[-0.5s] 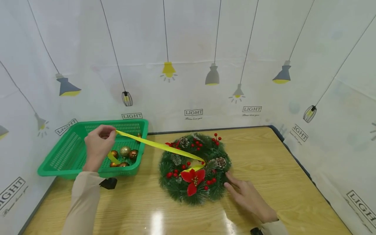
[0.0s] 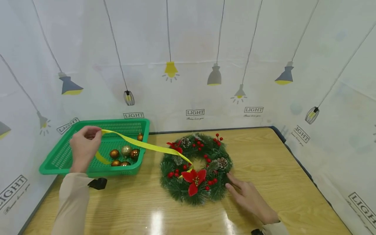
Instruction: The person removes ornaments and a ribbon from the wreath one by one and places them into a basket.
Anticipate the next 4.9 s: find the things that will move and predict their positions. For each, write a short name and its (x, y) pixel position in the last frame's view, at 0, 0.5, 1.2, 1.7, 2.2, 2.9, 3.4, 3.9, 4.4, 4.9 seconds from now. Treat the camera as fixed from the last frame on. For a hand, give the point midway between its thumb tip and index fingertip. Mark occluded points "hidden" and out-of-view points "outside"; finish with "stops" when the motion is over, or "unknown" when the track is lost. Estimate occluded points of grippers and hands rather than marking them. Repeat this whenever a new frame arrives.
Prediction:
yellow ribbon: (137, 143) (122, 147) (110, 153) (96, 158) (97, 161) (122, 164) (97, 158) (98, 160) (122, 153) (112, 154)
left hand: (106, 130) (88, 136) (73, 135) (55, 139) (57, 142) (123, 144) (142, 153) (141, 152) (124, 144) (110, 142)

